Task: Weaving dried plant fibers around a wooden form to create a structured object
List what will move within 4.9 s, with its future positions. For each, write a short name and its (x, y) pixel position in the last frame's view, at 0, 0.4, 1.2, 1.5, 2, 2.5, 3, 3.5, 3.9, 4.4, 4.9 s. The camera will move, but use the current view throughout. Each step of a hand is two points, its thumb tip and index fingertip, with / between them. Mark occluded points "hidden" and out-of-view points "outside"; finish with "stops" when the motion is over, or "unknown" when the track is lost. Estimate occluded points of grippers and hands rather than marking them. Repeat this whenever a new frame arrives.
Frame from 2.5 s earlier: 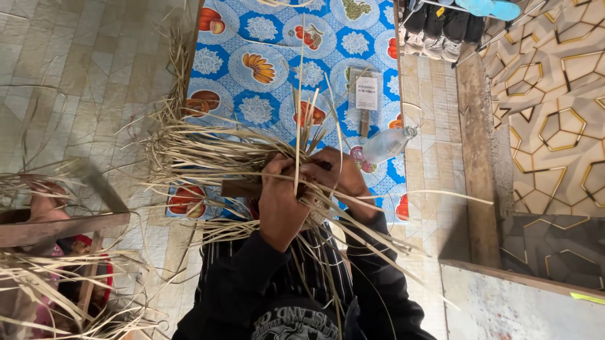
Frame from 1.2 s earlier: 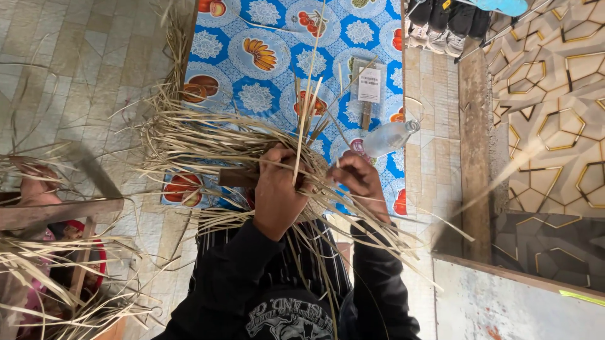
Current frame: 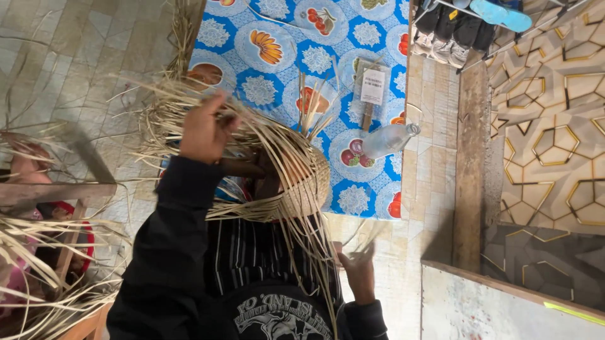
left hand: (240, 107)/(238, 112) (327, 191)/(330, 168) (288, 190)/(273, 184) (288, 187)/(277, 184) (295, 186)/(275, 188) (278, 199)/(270, 201) (174, 223)/(174, 217) (280, 191)/(271, 187) (278, 193)/(273, 198) (271, 202)/(272, 202) (276, 202)/(269, 188)
right hand: (339, 254)/(372, 241) (352, 196)/(356, 184) (312, 167)/(311, 168) (311, 162)/(315, 167) (238, 265)/(230, 267) (205, 292)/(192, 283) (281, 204)/(287, 185) (282, 204)/(283, 189) (334, 181)/(331, 174) (314, 167)/(310, 165) (300, 159)/(303, 155)

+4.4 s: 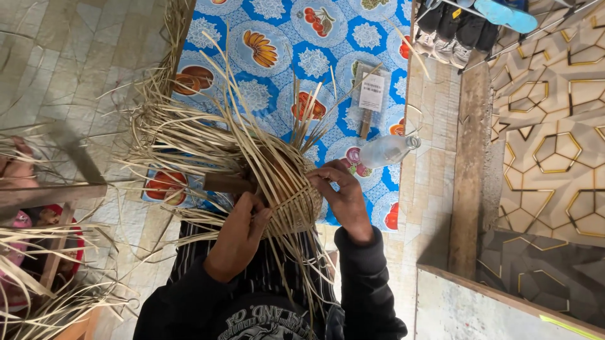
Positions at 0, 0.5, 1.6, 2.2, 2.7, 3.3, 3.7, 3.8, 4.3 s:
left hand: (267, 213)/(267, 212) (272, 213)/(265, 196) (272, 212)/(270, 200) (272, 208)/(271, 204) (272, 207)/(273, 207) (272, 205)/(272, 207) (275, 209)/(270, 191) stops
right hand: (312, 178)/(308, 175) (298, 168)/(301, 164) (316, 173)/(319, 149) (312, 180)/(307, 157) (331, 171)/(352, 135) (313, 178)/(320, 145) (311, 182)/(321, 153) (310, 182)/(318, 164) (304, 202)/(296, 192)

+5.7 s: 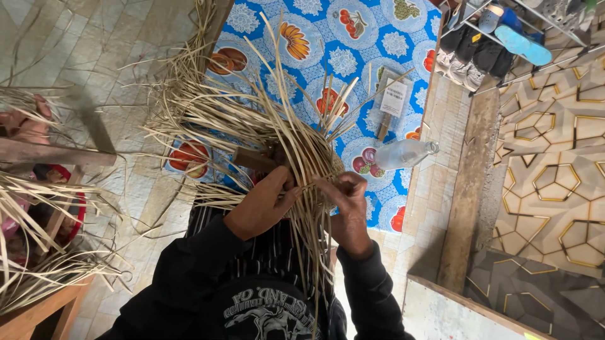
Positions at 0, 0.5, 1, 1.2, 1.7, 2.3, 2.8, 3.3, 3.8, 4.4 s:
left hand: (298, 194)/(291, 168) (298, 190)/(292, 194) (295, 191)/(291, 195) (295, 192)/(292, 195) (297, 195)/(285, 168) (297, 195)/(292, 169) (294, 187)/(293, 187) (299, 189)/(289, 194) (294, 184)/(294, 186) (291, 185)/(291, 189)
right hand: (315, 197)/(311, 181) (334, 111)/(350, 79) (320, 191)/(353, 157) (324, 183)/(347, 155) (321, 186)/(341, 162) (294, 179)/(322, 151) (310, 138)/(320, 128) (352, 254)/(356, 235) (318, 148)/(321, 141) (356, 145)/(353, 134)

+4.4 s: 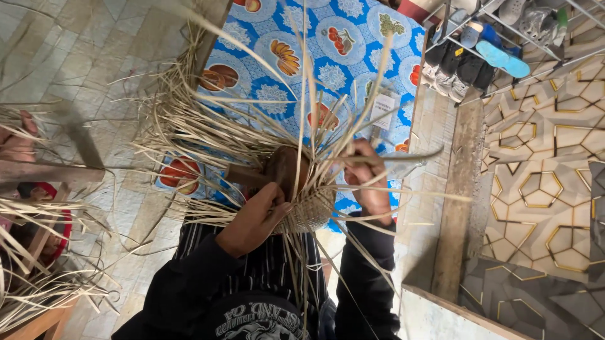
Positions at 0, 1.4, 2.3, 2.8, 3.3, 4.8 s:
left hand: (286, 201)/(285, 204) (300, 198)/(299, 203) (293, 200)/(287, 205) (291, 198)/(286, 205) (295, 198)/(286, 206) (302, 197)/(313, 174)
right hand: (348, 160)/(345, 150) (300, 205)/(304, 185) (306, 218)/(297, 210) (313, 219)/(304, 202) (307, 208)/(303, 196) (317, 201)/(316, 190)

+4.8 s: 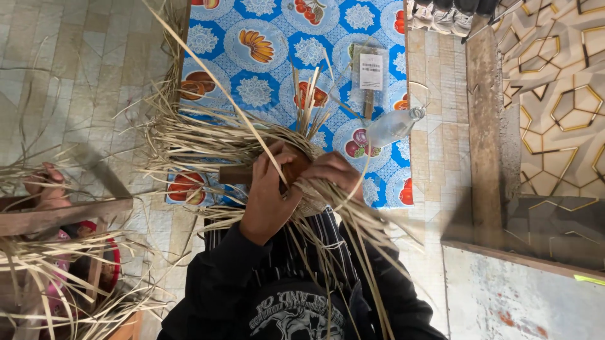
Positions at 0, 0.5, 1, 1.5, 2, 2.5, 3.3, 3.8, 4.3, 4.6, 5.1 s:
left hand: (290, 186)/(294, 161) (292, 187)/(300, 169) (302, 184)/(301, 177) (307, 176)/(304, 175) (312, 178)/(304, 173) (307, 180)/(306, 170) (312, 173)/(306, 169) (314, 170)/(309, 168) (315, 162)/(311, 161) (302, 146)/(297, 142) (319, 141)/(310, 139)
right hand: (307, 186)/(304, 176) (316, 197)/(309, 186) (322, 202)/(313, 188) (319, 186)/(314, 178) (319, 175)/(313, 168) (325, 179)/(321, 176) (317, 171)/(317, 165) (312, 160)/(311, 155) (309, 211)/(317, 203) (309, 222)/(314, 210) (318, 193)/(311, 202)

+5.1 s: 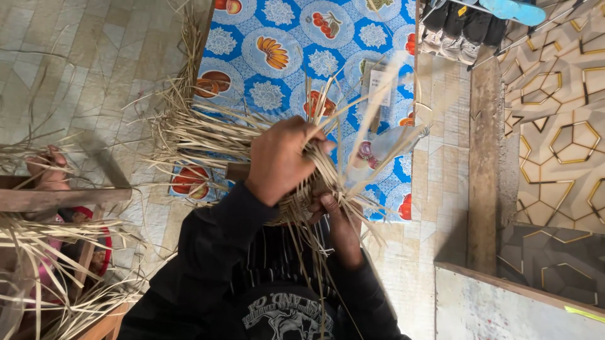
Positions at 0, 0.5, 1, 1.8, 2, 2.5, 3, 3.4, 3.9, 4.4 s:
left hand: (329, 142)/(321, 139) (313, 121)/(302, 123) (329, 131)/(309, 125) (291, 114)/(282, 109) (298, 115)/(294, 113) (226, 101)/(202, 92) (325, 200)/(334, 173) (331, 196)/(330, 175) stops
right hand: (323, 193)/(315, 202) (328, 203)/(321, 214) (347, 200)/(328, 212) (346, 232)/(352, 224) (353, 229)/(350, 231) (338, 230)/(334, 230) (366, 245)/(379, 246) (357, 198)/(358, 188) (301, 141)/(304, 138) (309, 151)/(306, 150)

